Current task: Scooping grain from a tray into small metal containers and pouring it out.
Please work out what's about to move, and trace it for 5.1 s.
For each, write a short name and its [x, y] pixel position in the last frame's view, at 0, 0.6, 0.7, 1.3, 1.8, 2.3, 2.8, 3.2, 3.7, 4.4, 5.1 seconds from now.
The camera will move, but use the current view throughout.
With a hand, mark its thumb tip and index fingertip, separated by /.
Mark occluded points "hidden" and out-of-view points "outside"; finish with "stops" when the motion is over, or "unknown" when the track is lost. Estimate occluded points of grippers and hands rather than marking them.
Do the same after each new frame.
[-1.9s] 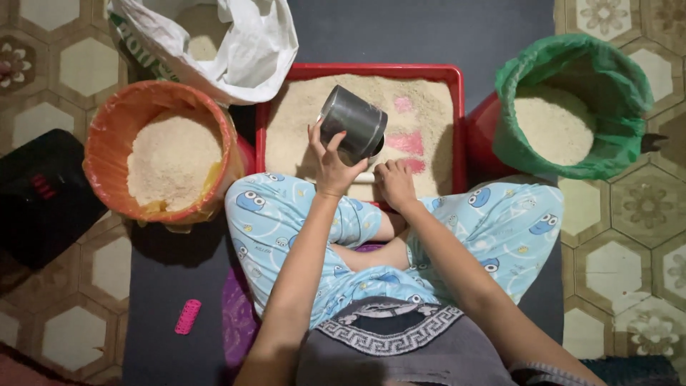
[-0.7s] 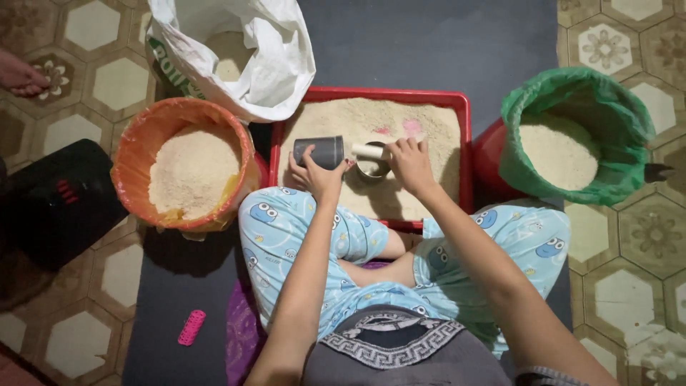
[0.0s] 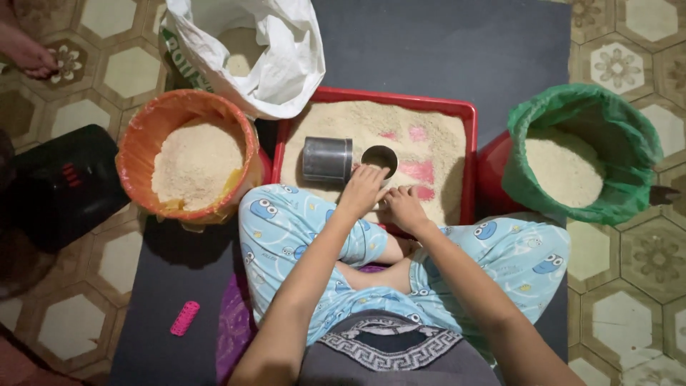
wide dark metal can: [327, 159] [327, 159] [327, 159] [327, 159] [327, 159] [327, 159] [326, 153] [344, 162] [346, 162] [354, 192] [358, 200]
narrow metal measuring can: [378, 163] [301, 135] [265, 128] [132, 114] [312, 140] [380, 173] [391, 156] [311, 107] [355, 114] [423, 164] [419, 175]
white leveling stick: [384, 195] [367, 202] [367, 201] [366, 202] [357, 210] [380, 211] stops
left hand: [387, 190]/[388, 171] [295, 154]/[299, 153] [248, 138]/[255, 136] [121, 145]/[127, 131] [278, 150]/[273, 141] [388, 187]/[387, 181] [362, 171]/[331, 141] [376, 190]/[358, 157] [380, 188]/[360, 154] [381, 194]/[349, 158] [378, 195]/[346, 157]
right hand: [391, 208]/[387, 195] [386, 208]/[382, 196] [386, 208]/[382, 196] [384, 210]/[382, 199] [369, 216]/[371, 207] [384, 221]/[384, 208] [394, 172]/[388, 170] [319, 128]/[317, 127] [359, 136]/[359, 133] [413, 182]/[415, 174] [407, 188]/[411, 183]

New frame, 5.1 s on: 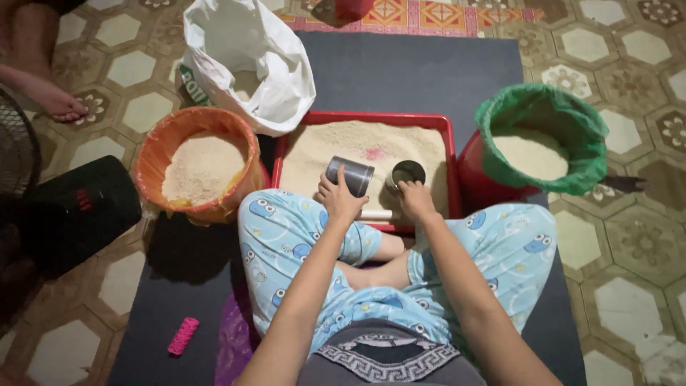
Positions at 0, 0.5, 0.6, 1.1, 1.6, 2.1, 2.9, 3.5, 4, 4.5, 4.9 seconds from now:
wide dark metal can: [349, 176] [350, 176] [350, 175] [351, 172] [354, 170] [351, 169] [340, 169] [366, 159] [349, 166] [343, 153] [360, 150]
narrow metal measuring can: [406, 177] [406, 184] [406, 184] [406, 180] [410, 178] [416, 179] [413, 185] [413, 182] [411, 179] [409, 164] [391, 176]
left hand: [371, 197]/[341, 165] [369, 197]/[342, 165] [370, 197]/[344, 166] [370, 194]/[341, 163] [372, 194]/[345, 162] [370, 191]/[340, 161] [363, 185]/[332, 160] [370, 188]/[359, 154] [367, 187]/[341, 159] [349, 162]/[317, 155] [374, 181]/[345, 151]
right hand: [398, 195]/[401, 191] [398, 204]/[401, 197] [398, 203]/[402, 196] [403, 204]/[399, 193] [408, 199]/[403, 190] [414, 201]/[414, 197] [402, 200]/[402, 198] [403, 192]/[405, 186] [417, 178]/[418, 176] [406, 173]/[407, 172] [386, 198]/[385, 192]

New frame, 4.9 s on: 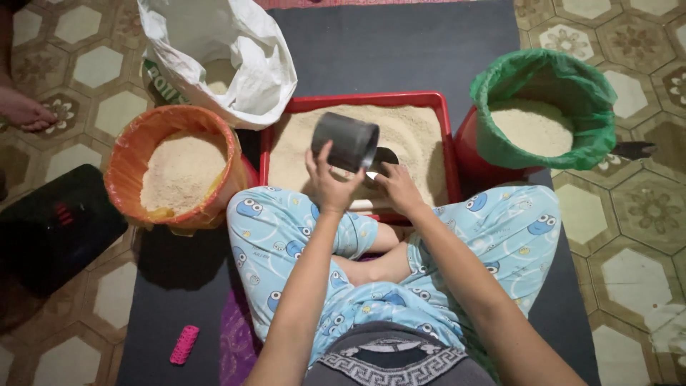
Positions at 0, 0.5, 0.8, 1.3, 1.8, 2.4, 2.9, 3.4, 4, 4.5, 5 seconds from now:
wide dark metal can: [345, 140] [368, 150] [370, 151] [369, 149] [331, 144] [303, 154] [303, 155] [304, 153] [299, 161] stops
narrow metal measuring can: [383, 163] hidden hidden hidden [377, 171] [374, 171] [374, 171] [374, 171] [374, 171] [359, 167] [314, 139]
white leveling stick: [360, 204] [360, 204] [360, 204] [360, 204] [360, 204] [350, 210] [360, 209] [391, 148] [368, 192] [376, 204] [365, 201]
left hand: [364, 171]/[330, 142] [376, 184]/[363, 150] [374, 185]/[366, 153] [376, 184]/[362, 152] [352, 166]/[309, 148] [327, 167]/[296, 146] [323, 157]/[299, 144] [327, 155]/[310, 145] [350, 164]/[342, 154] [371, 189]/[358, 175] [325, 153]/[297, 152]
right hand: [380, 186]/[378, 180] [381, 189]/[385, 190] [380, 189]/[381, 185] [384, 188]/[382, 184] [382, 196]/[374, 183] [369, 215]/[369, 203] [384, 207]/[377, 196] [402, 167]/[410, 156] [385, 201]/[385, 186] [399, 205]/[392, 197] [399, 202]/[392, 198]

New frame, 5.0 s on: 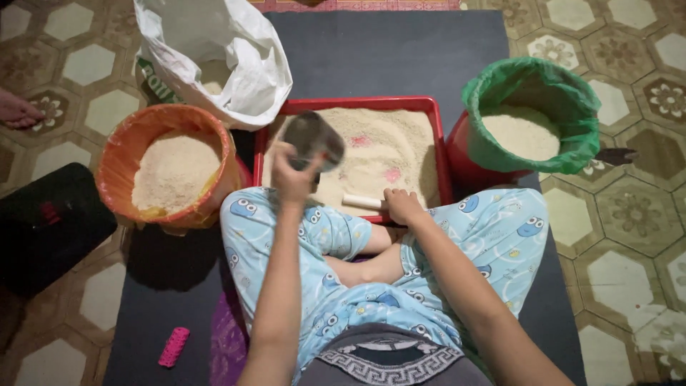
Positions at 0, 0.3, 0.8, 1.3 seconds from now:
narrow metal measuring can: [313, 140] [180, 145] [162, 169] [344, 150]
left hand: [324, 155]/[297, 153] [131, 155]/[139, 141] [124, 177]/[145, 159] [356, 168]/[332, 168]
right hand: [395, 204]/[389, 200] [394, 204]/[389, 200] [393, 206]/[387, 199] [381, 207]/[375, 204]

